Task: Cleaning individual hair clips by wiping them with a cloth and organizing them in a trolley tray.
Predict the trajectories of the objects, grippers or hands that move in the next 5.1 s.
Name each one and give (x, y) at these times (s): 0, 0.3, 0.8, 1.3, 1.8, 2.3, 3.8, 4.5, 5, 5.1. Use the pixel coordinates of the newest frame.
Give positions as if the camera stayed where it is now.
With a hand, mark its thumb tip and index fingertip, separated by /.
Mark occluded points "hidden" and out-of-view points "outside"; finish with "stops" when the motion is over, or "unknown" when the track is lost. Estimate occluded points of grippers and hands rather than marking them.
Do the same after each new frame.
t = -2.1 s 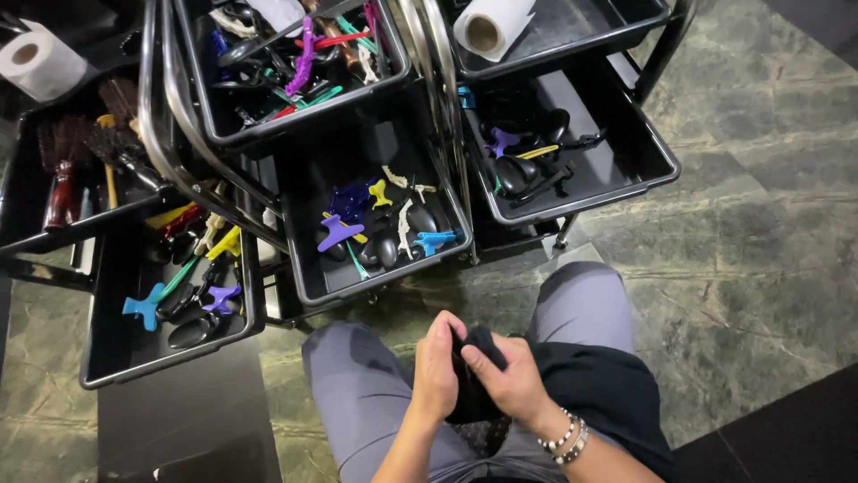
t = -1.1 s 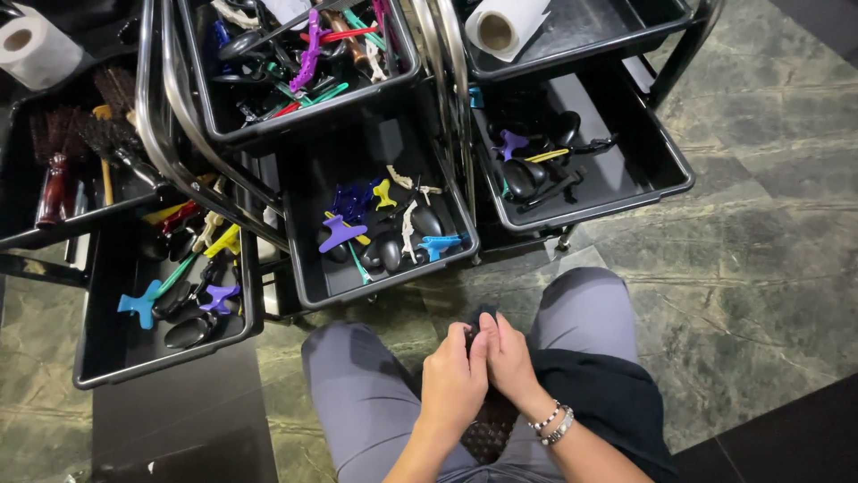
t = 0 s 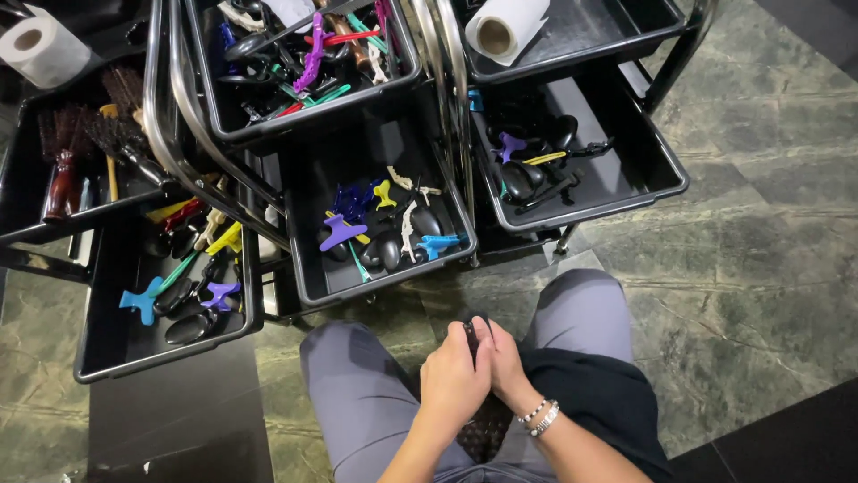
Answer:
black cloth: (543, 380) (545, 376) (490, 344) (537, 363) (546, 369) (482, 350) (467, 313) (474, 379) (484, 370) (497, 337)
black hair clip: (471, 337) (475, 336) (452, 312) (465, 324) (525, 250) (517, 169) hidden hidden hidden hidden
magenta alligator hair clip: (312, 55) (312, 55) (312, 55) (312, 55) (312, 55) (312, 55) (397, 238) (411, 311) (416, 309) (446, 315)
left hand: (488, 343)/(467, 348) (488, 336)/(471, 349) (466, 312)/(454, 329) (480, 318)/(468, 337) (542, 255)/(527, 253) (486, 191)/(491, 184) (393, 242)/(376, 201) (398, 328)/(405, 290) (409, 335)/(431, 315) (435, 345)/(455, 337)
right hand: (476, 320)/(486, 344) (472, 312)/(477, 336) (502, 293)/(481, 300) (462, 302)/(472, 323) (486, 293)/(473, 298) (460, 316)/(461, 317) (486, 316)/(480, 292) (440, 381)/(437, 366) (454, 378)/(466, 388) (471, 352)/(467, 336)

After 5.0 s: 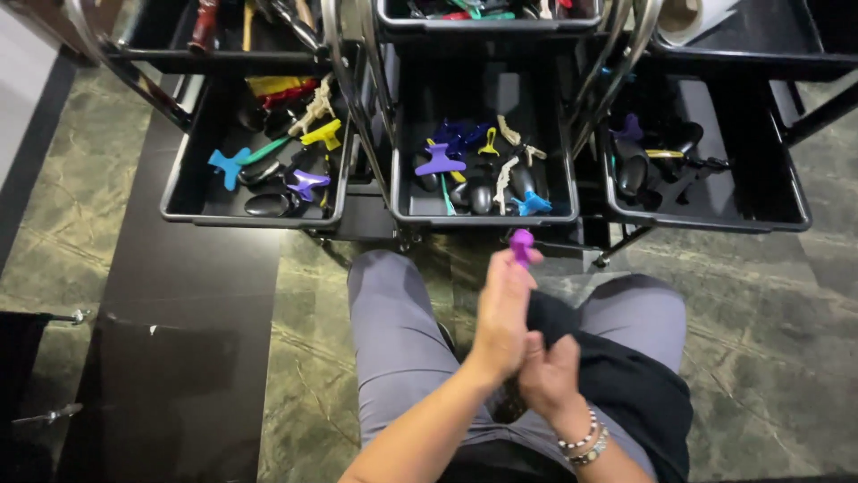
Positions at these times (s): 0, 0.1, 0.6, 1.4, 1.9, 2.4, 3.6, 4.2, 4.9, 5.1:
black cloth: (560, 330) (583, 304) (573, 317) (546, 333) (559, 326) (594, 312) (565, 363) (553, 361) (571, 344) (547, 344)
magenta alligator hair clip: (521, 251) (548, 266) (552, 268) (521, 259) (530, 269) (555, 304) (558, 318) (552, 318) (504, 335) (500, 340)
left hand: (520, 269)/(537, 260) (541, 286)/(553, 287) (532, 262)/(575, 264) (513, 261)/(563, 247) (524, 275)/(569, 265) (555, 308)/(570, 321) (542, 309)/(548, 308) (531, 317)/(551, 319) (512, 314)/(506, 352) (510, 319)/(512, 358)
right hand: (531, 327)/(533, 341) (554, 309)/(546, 295) (541, 322)/(550, 296) (513, 355)/(512, 334) (531, 345)/(530, 316) (574, 325)/(566, 293) (555, 341)/(563, 339) (563, 335)/(564, 337) (564, 332)/(573, 335) (528, 352)/(535, 351)

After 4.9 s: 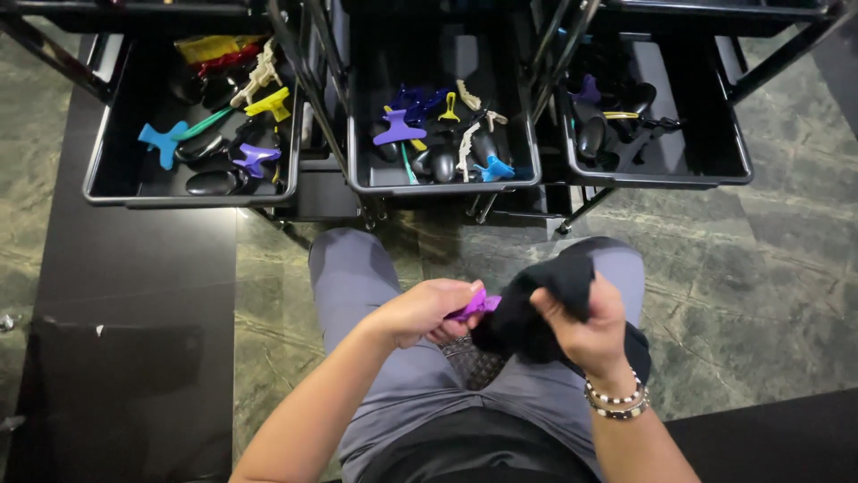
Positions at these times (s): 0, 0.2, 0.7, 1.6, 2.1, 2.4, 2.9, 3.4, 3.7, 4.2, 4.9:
black cloth: (540, 309) (517, 311) (538, 300) (517, 326) (500, 324) (513, 322) (508, 316) (511, 310) (509, 313) (499, 313) (523, 291)
magenta alligator hair clip: (475, 306) (470, 310) (485, 291) (498, 293) (484, 292) (488, 287) (485, 280) (490, 300) (487, 289) (484, 260) (477, 289)
left hand: (481, 283)/(477, 322) (479, 289)/(483, 327) (481, 300)/(484, 298) (468, 287)/(499, 276) (456, 285)/(487, 277) (478, 293)/(496, 274) (476, 290)/(495, 269) (482, 297)/(487, 291) (480, 294)/(486, 289) (471, 266)/(490, 246) (463, 256)/(489, 236)
right hand: (533, 297)/(542, 300) (499, 320)/(505, 319) (535, 277)/(535, 274) (507, 318)/(511, 301) (488, 316)/(492, 305) (507, 315)/(504, 305) (501, 318)/(501, 320) (489, 334)/(492, 306) (493, 336)/(516, 351) (488, 335)/(513, 350) (492, 298)/(492, 304)

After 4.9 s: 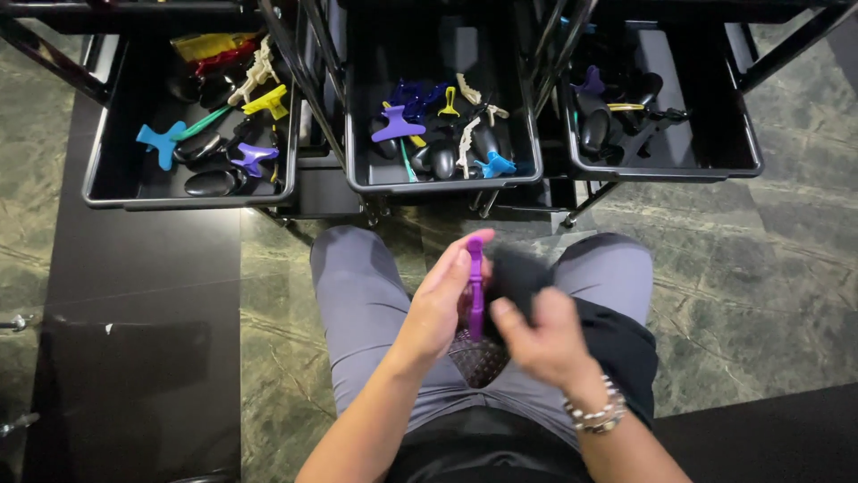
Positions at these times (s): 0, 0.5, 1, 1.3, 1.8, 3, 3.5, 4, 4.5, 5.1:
black cloth: (523, 288) (506, 290) (512, 323) (524, 318) (548, 292) (424, 266) (468, 238) (519, 229) (538, 225) (555, 217)
magenta alligator hair clip: (476, 287) (467, 293) (462, 284) (496, 265) (513, 301) (393, 193) (291, 162) (187, 131) stops
left hand: (462, 254)/(488, 233) (461, 246)/(489, 245) (463, 242)/(473, 211) (486, 256)/(437, 198) (517, 279)/(520, 232) (387, 164)/(393, 148) (228, 95)/(217, 69) outside outside outside
right hand: (491, 296)/(491, 302) (473, 308)/(470, 288) (455, 349)/(452, 326) (493, 308)/(483, 310) (525, 297)/(515, 267) (430, 293)/(428, 281) (468, 257)/(456, 231) (506, 247)/(521, 251) (521, 241)/(527, 250) (539, 231)/(547, 229)

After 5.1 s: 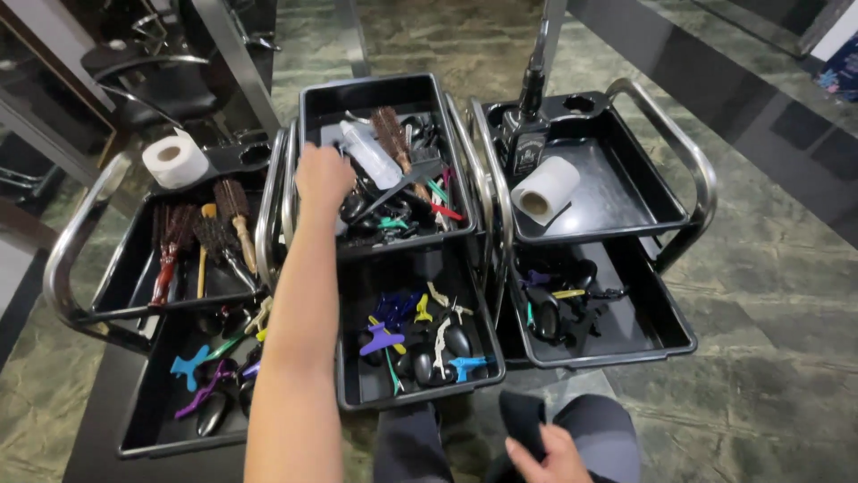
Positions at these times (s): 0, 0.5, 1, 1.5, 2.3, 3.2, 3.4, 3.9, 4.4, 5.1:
black cloth: (523, 423) (502, 404) (505, 406) (534, 389) (508, 415) (507, 407) (499, 413) (500, 408) (527, 388) (514, 413)
dark blue alligator hair clip: hidden (481, 346) (508, 369) (499, 403) (505, 360) (490, 340) (473, 338) (477, 342) (504, 346) (480, 347)
left hand: (340, 165)/(334, 162) (463, 346)/(478, 325) (450, 364)/(512, 372) (461, 360)/(514, 372) (474, 363)/(505, 370) (476, 367)/(480, 337) (465, 358)/(464, 333) (465, 364)/(469, 330) (488, 374)/(496, 332) (485, 365)/(512, 358)
right hand: (510, 441)/(519, 435) (501, 401)/(483, 376) (498, 400)/(489, 408) (517, 368)/(515, 383) (503, 396)/(500, 396) (489, 421)/(490, 425) (484, 425)/(488, 427) (487, 427)/(492, 444) (504, 398)/(498, 418) (503, 377)/(504, 391)

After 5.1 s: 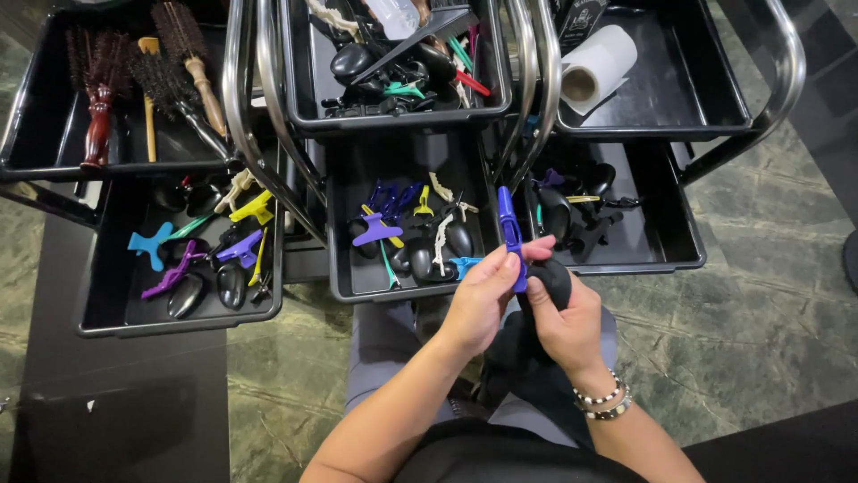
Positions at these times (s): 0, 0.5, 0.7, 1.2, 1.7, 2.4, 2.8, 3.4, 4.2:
black cloth: (539, 306) (539, 303) (532, 303) (567, 304) (561, 278) (540, 288) (543, 300) (541, 317) (581, 301)
dark blue alligator hair clip: (511, 237) (518, 245) (501, 262) (574, 271) (507, 266) (520, 267) (526, 275) (542, 283) (527, 270)
left hand: (519, 256)/(547, 251) (514, 276)/(538, 245) (514, 281)/(533, 265) (542, 276)/(534, 295) (474, 243)/(491, 295) (480, 250)/(482, 277) (481, 253)/(481, 276) (506, 261)/(491, 285) (500, 257)/(485, 284)
right hand: (531, 270)/(529, 284) (535, 271)/(520, 283) (517, 285)/(511, 305) (591, 243)/(577, 254) (554, 274)/(542, 286) (537, 279)/(540, 292) (537, 289)/(540, 294) (526, 287)/(540, 295) (597, 276)/(594, 283)

